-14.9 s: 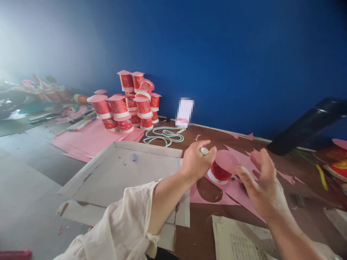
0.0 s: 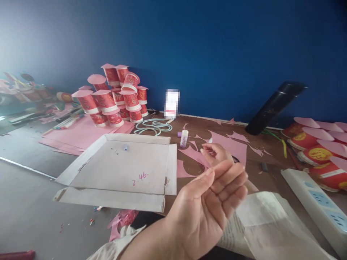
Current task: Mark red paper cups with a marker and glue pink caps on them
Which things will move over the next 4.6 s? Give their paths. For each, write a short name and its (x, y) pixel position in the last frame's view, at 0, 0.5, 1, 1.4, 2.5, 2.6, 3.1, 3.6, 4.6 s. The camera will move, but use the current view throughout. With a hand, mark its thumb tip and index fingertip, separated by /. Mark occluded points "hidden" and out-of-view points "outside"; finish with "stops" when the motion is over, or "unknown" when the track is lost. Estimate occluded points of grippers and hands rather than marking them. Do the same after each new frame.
glue stick: (184, 138) (184, 138) (184, 138) (178, 128) (177, 127) (177, 128) (180, 130) (181, 130) (194, 137)
purple glue stick cap: (179, 134) (179, 134) (179, 134) (183, 131) (184, 118) (184, 118) (184, 118) (187, 118) (202, 127)
white marker pen: (205, 150) (207, 145) (208, 146) (208, 145) (194, 142) stops
left hand: (211, 169)/(230, 164) (215, 172)/(217, 170) (188, 139)/(177, 129) (181, 132)/(177, 131) (180, 129)/(176, 130) (180, 130)/(176, 130) (181, 132)/(177, 132) (181, 131)/(178, 131) (194, 140)/(192, 138)
right hand: (201, 150)/(202, 145) (202, 150)/(202, 146) (220, 143)/(219, 140) (202, 153)/(202, 148) (202, 147)/(197, 144) (201, 140)/(196, 140) (182, 116)/(185, 112) (185, 117)/(189, 116) (199, 129)/(200, 126)

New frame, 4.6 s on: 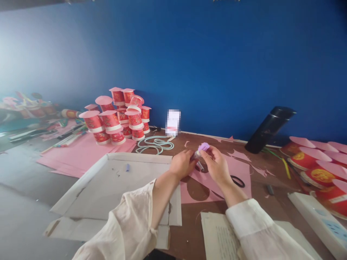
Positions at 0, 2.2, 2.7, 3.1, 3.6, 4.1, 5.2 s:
glue stick: (196, 155) (203, 156) (203, 157) (203, 156) (200, 151) (176, 142) (172, 141)
purple glue stick cap: (204, 147) (212, 151) (211, 151) (211, 150) (207, 148) (178, 137) (172, 136)
left hand: (197, 160)/(194, 157) (201, 161)/(199, 158) (203, 162)/(201, 158) (205, 161)/(203, 157) (199, 156)/(196, 151) (177, 146)/(173, 145) (174, 147)/(170, 148)
right hand: (201, 150)/(202, 146) (210, 151)/(207, 149) unknown

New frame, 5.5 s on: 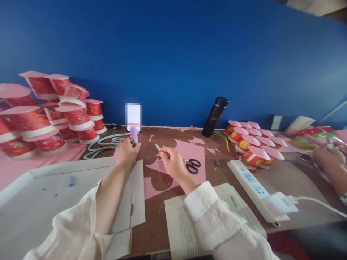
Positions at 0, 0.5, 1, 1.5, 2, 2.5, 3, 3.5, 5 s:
left hand: (139, 143)/(132, 141) (139, 145)/(131, 142) (138, 145)/(130, 143) (136, 145)/(127, 131) (147, 147)/(156, 143) (162, 157)/(168, 156) (164, 160)/(173, 157) (164, 160)/(169, 158) (165, 160)/(169, 160)
right hand: (162, 152)/(158, 151) (161, 155)/(156, 153) (159, 156)/(154, 154) (162, 156)/(157, 152) (184, 144)/(179, 139) (185, 149)/(182, 147) (177, 153)/(176, 151) (175, 155)/(174, 152) (172, 156)/(172, 155)

